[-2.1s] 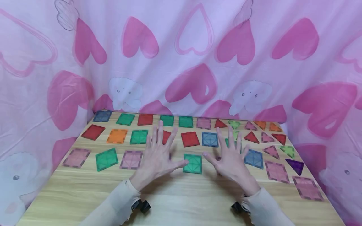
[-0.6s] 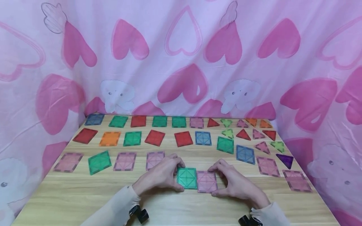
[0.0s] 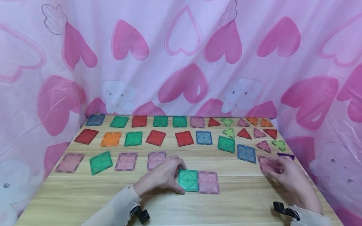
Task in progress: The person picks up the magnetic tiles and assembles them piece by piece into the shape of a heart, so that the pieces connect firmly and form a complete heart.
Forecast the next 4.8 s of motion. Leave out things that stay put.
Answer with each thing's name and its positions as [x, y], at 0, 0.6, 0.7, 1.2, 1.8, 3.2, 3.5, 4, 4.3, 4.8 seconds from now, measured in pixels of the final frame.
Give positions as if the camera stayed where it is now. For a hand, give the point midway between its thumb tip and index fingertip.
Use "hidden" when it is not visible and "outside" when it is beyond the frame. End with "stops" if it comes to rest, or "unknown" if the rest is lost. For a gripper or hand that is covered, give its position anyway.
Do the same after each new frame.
green square tile: [188, 181] [191, 191] stops
pink square tile: [209, 182] [214, 194] stops
pink square tile: [269, 166] [257, 179] [253, 180] [223, 171] [210, 171] stops
green square tile: [226, 144] [226, 144] [226, 144] [226, 144] [226, 144] [226, 147] [231, 150] [233, 152] [232, 151] [235, 152]
left hand: [186, 182] [188, 193] stops
right hand: [266, 167] [263, 185] [258, 186] [228, 175] [216, 175] [237, 156] [247, 157] [249, 159] [243, 157] [243, 157]

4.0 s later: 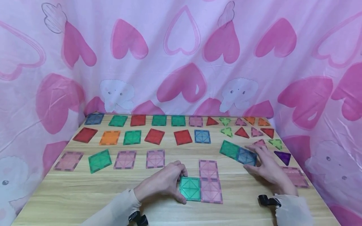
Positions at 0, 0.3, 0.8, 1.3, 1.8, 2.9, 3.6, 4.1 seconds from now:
blue square tile: [247, 157] [247, 157] [247, 158] [247, 160] [251, 165] [191, 163] stops
left hand: [188, 191] [188, 191] [188, 191] [188, 191] [187, 191] [187, 179] [191, 172] [191, 172]
right hand: [247, 158] [240, 156] [241, 155] [240, 158] [251, 164] [192, 164] [220, 163] [286, 159]

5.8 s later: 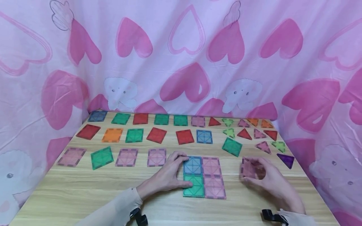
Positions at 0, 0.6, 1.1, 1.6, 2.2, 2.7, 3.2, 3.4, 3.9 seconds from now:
pink square tile: [251, 169] [229, 162] [224, 162] stops
green square tile: [232, 147] [232, 147] [232, 147] [232, 147] [232, 147] [246, 148] [246, 165] [242, 174] [233, 186]
right hand: [247, 169] [228, 161] [227, 164] [242, 151] [237, 152] [251, 150] [247, 168] [242, 178] [232, 189]

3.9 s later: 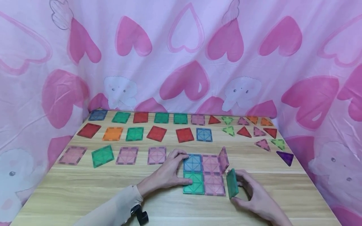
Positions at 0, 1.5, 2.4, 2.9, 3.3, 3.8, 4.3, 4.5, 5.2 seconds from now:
blue square tile: [193, 163] [204, 161] stops
pink square tile: [223, 159] [212, 163] [212, 165] [212, 163] stops
left hand: [192, 170] [208, 165] stops
right hand: [232, 186] [227, 185] stops

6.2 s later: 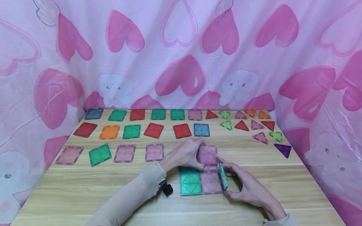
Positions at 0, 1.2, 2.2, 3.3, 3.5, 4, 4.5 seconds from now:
pink square tile: [208, 155] [220, 154] [223, 153] stops
blue square tile: [201, 130] [201, 130] [201, 130] [204, 139] [206, 141] [209, 144] [211, 139]
left hand: [207, 156] [218, 155] [197, 152] [207, 140] [209, 140] [209, 145] [201, 142]
right hand: [222, 182] [224, 174] [225, 173] [223, 173] [223, 173] [223, 172] [224, 170]

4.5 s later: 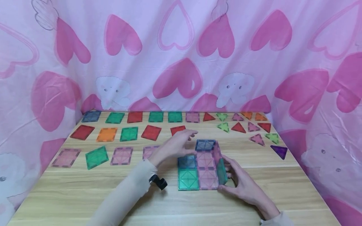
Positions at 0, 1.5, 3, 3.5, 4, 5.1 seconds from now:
green square tile: [222, 172] [223, 164] stops
red square tile: [178, 130] [180, 133] [186, 136] [190, 138] stops
green square tile: [175, 117] [175, 117] [175, 117] [175, 117] [175, 117] [171, 128]
left hand: [198, 144] [179, 137] [184, 135] [185, 136] [179, 120] [173, 129]
right hand: [220, 172] [222, 158] stops

